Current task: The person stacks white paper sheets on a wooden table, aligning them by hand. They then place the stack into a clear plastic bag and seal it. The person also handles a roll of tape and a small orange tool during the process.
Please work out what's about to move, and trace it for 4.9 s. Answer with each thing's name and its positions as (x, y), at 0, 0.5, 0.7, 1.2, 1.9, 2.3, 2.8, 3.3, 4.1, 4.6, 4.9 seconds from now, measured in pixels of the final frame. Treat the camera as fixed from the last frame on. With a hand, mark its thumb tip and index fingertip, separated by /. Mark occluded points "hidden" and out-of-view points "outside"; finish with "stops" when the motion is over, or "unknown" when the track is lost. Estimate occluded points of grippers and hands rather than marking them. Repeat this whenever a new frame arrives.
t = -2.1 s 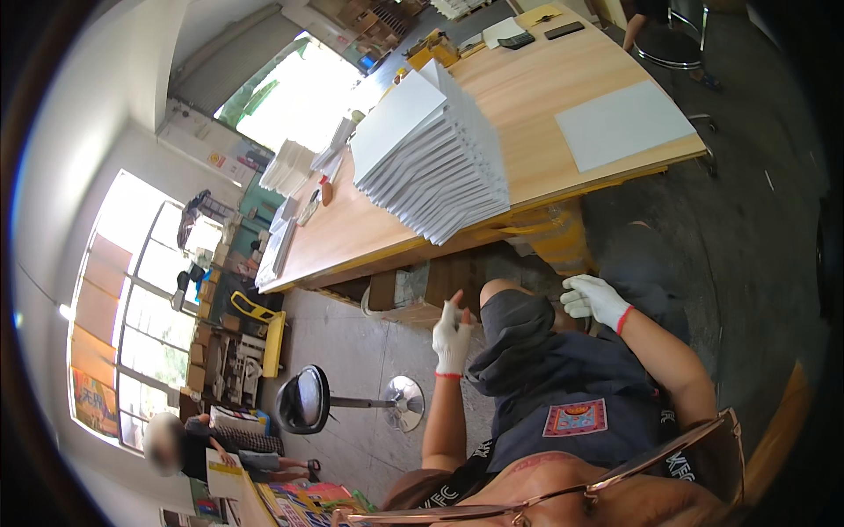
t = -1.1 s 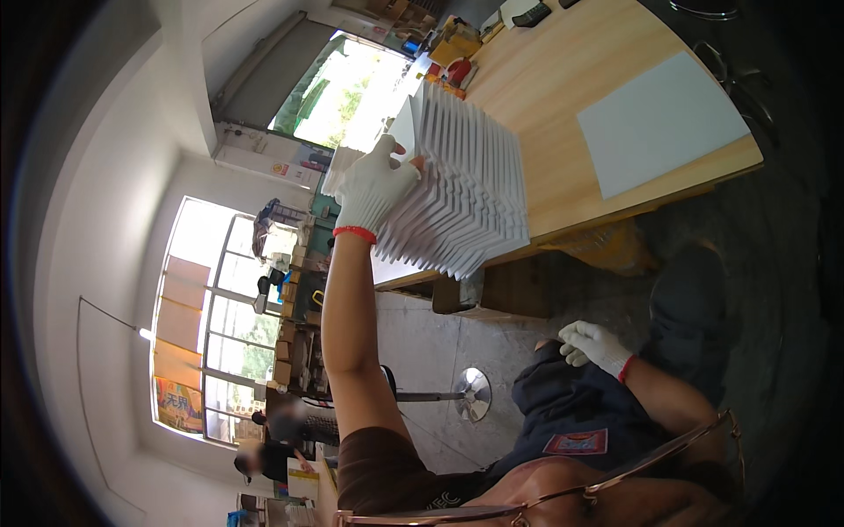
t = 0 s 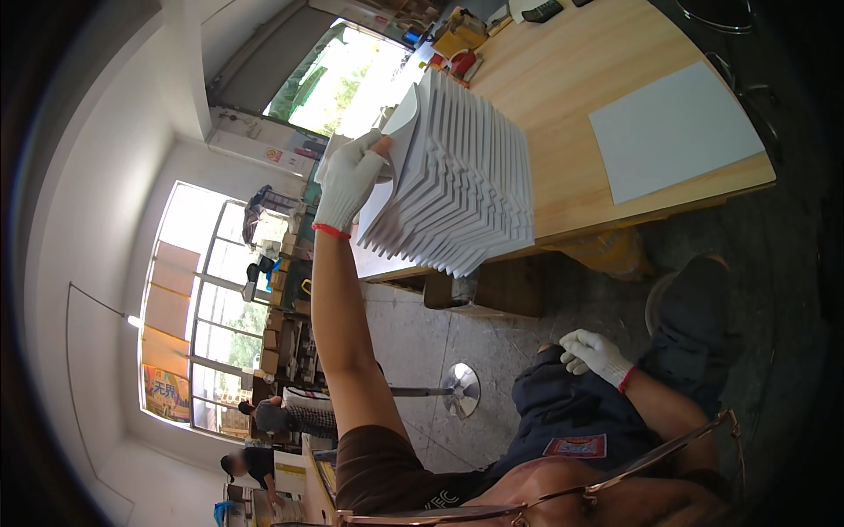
staggered stack of white paper: (451, 174) (451, 174) (451, 174) (451, 174) (446, 180) (459, 167) (426, 201) (364, 226) stops
left hand: (383, 141)/(390, 145) (378, 140)/(395, 147) (402, 170)/(387, 148) (544, 322)/(546, 310) (481, 264)/(500, 242) (498, 280)/(512, 275) (457, 293)/(470, 288) (393, 283)/(402, 273) (364, 285)/(373, 283) (279, 261)/(281, 258) (261, 272)/(263, 268)
right hand: (570, 341)/(564, 347) (576, 337)/(573, 343) (594, 331)/(592, 336) (603, 347)/(599, 345) unknown

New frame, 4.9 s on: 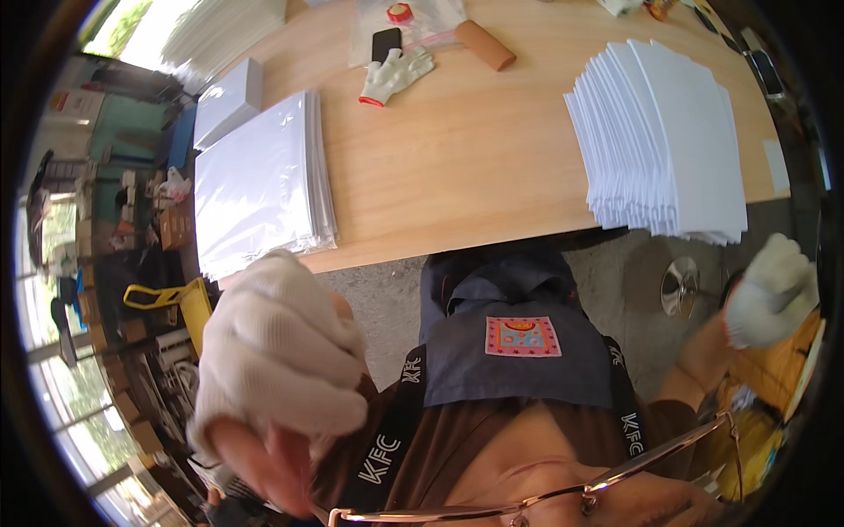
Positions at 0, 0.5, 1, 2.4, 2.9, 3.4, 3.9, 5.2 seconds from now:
brown glasses case: (485, 45) (485, 45) (485, 45) (450, 95) (436, 139) (431, 141) (442, 149) (560, 44)
metal-framed eyeglasses: (554, 498) (393, 456) (468, 174) hidden (474, 99) (430, 134) hidden hidden
left hand: (298, 466)/(337, 448) (272, 500)/(296, 455) (379, 189)/(422, 184) (439, 115)/(453, 115) (433, 148)/(437, 145) (433, 155)/(446, 149) (442, 149)/(457, 140) (401, 144)/(409, 151)
right hand: (802, 303)/(800, 274) (649, 497)/(619, 464) (559, 131)/(549, 169) (460, 116)/(470, 115) (468, 120)/(475, 102) (443, 155)/(444, 135) (464, 157)/(456, 169) (414, 143)/(396, 148)

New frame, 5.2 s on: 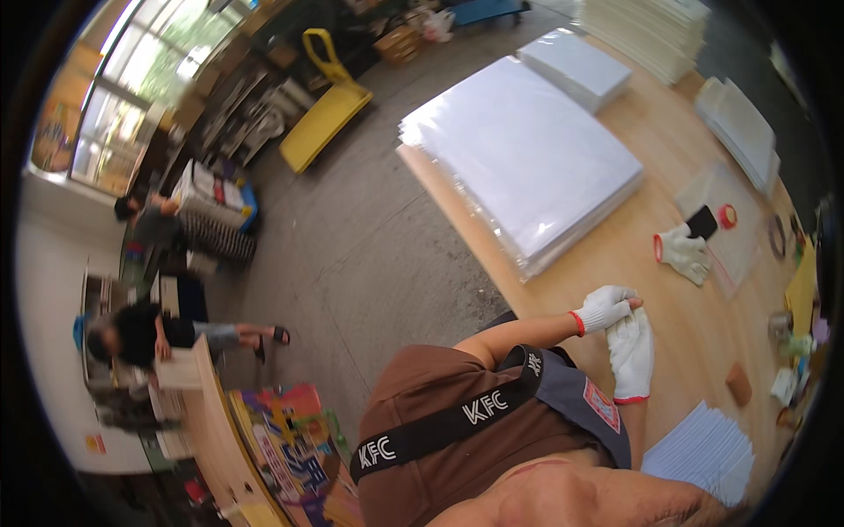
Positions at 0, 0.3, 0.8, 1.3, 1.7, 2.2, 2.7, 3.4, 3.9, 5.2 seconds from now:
white glove with red cuff: (630, 353) (591, 332) (562, 341) (542, 304) (467, 206) (606, 236) (743, 330) stops
white glove with cut fingertips: (683, 253) (683, 253) (683, 253) (683, 253) (683, 253) (683, 253) (683, 253) (642, 271) (637, 329) hidden
left hand: (637, 302)/(631, 307) (579, 260)/(573, 271) (560, 276)/(562, 280) (505, 248)/(517, 245) (430, 194)/(448, 183) (585, 251)/(585, 245) (568, 263)/(569, 271) (603, 293)/(602, 287) (629, 320)/(624, 320) (614, 349)/(624, 346)
right hand: (642, 313)/(630, 294) (603, 295)/(581, 276) (597, 298)/(555, 271) (565, 289)/(532, 272) (612, 286)/(577, 284) (620, 274)/(618, 268) (737, 321)/(757, 332) (632, 283)/(640, 278) (618, 328)/(622, 327) (649, 265)/(644, 263)

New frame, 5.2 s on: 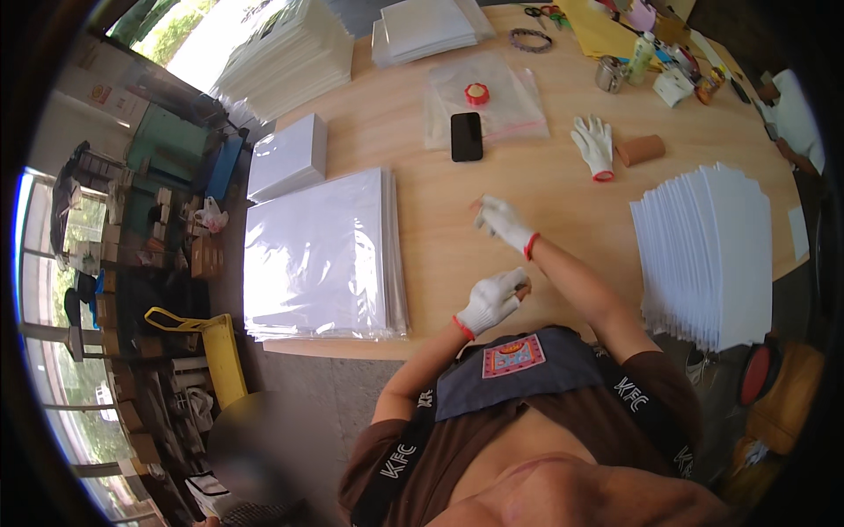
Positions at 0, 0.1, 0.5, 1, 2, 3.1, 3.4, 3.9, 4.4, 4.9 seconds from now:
black smartphone: (466, 137) (466, 137) (472, 136) (512, 109) (608, 133) stops
small red tape roll: (476, 94) (476, 94) (476, 94) (476, 94) (489, 93) (595, 106) stops
bunch of clear plastic bags: (491, 103) (491, 103) (491, 103) (491, 103) (491, 103) (481, 102) (480, 103) (491, 110) (497, 117) (531, 239)
left hand: (521, 295)/(524, 284) (489, 288)/(491, 276) (466, 294)/(463, 283) (466, 295)/(464, 287) (487, 155)/(481, 136) (449, 153)/(446, 148) (447, 151)/(447, 147) (449, 149)/(448, 136) (479, 152)/(486, 152) (496, 274)/(504, 269)
right hand: (475, 209)/(472, 211) (484, 173)/(482, 180) (483, 154)/(497, 165) (533, 124)/(527, 132) (491, 105)/(497, 85) (485, 158)/(487, 136) (487, 151)/(486, 138) (532, 115)/(525, 118) (491, 191)/(485, 164) (581, 269)/(595, 247)

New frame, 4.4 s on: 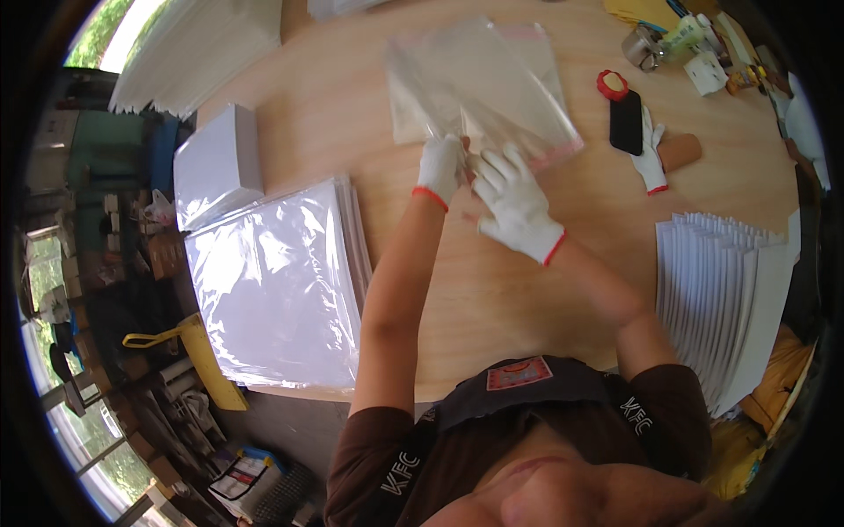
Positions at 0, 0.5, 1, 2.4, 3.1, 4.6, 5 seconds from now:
bunch of clear plastic bags: (485, 99) (526, 260) (587, 280) (594, 279) stops
black swivel stool: hidden hidden hidden (538, 464) (559, 461) hidden hidden
stack of large plastic-wrapped white sheets: (277, 287) (277, 287) (277, 287) (277, 287) (277, 287) (277, 287) (291, 297)
left hand: (456, 137)/(463, 135) (486, 294)/(494, 287) (543, 296)/(544, 296) (504, 317)/(517, 300) (497, 338)/(512, 327) (243, 340)/(224, 333) (237, 318)/(248, 318)
right hand: (480, 208)/(471, 172) (586, 297)/(604, 273) (610, 365)/(616, 357) (517, 426)/(537, 428) (539, 411)/(551, 400) (548, 368)/(544, 378) (431, 309)/(455, 284)

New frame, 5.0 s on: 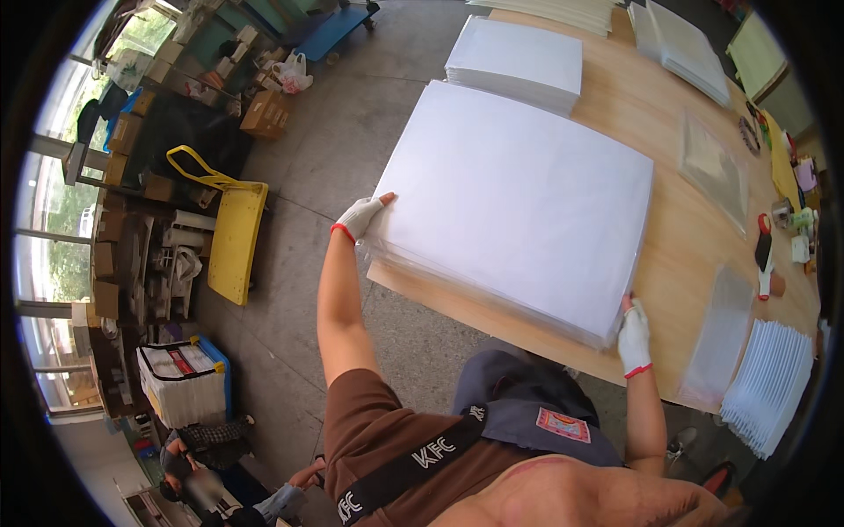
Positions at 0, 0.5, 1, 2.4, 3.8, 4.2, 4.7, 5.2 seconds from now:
stack of large plastic-wrapped white sheets: (512, 211) (503, 194) (490, 187) (491, 196) (503, 116) (514, 121) stops
left hand: (393, 194)/(390, 207) (373, 198)/(374, 210) (356, 196)/(355, 206) (421, 238)/(395, 246) (490, 171)/(440, 173) (485, 191)/(448, 172) (616, 328)/(624, 325) (590, 331)/(608, 325)
right hand: (620, 299)/(631, 293) (598, 300)/(622, 286) (568, 287)/(592, 284) (538, 314)/(546, 270) (564, 231)/(564, 193) (590, 312)/(596, 308) (577, 427)/(579, 426) (546, 442)/(547, 438)

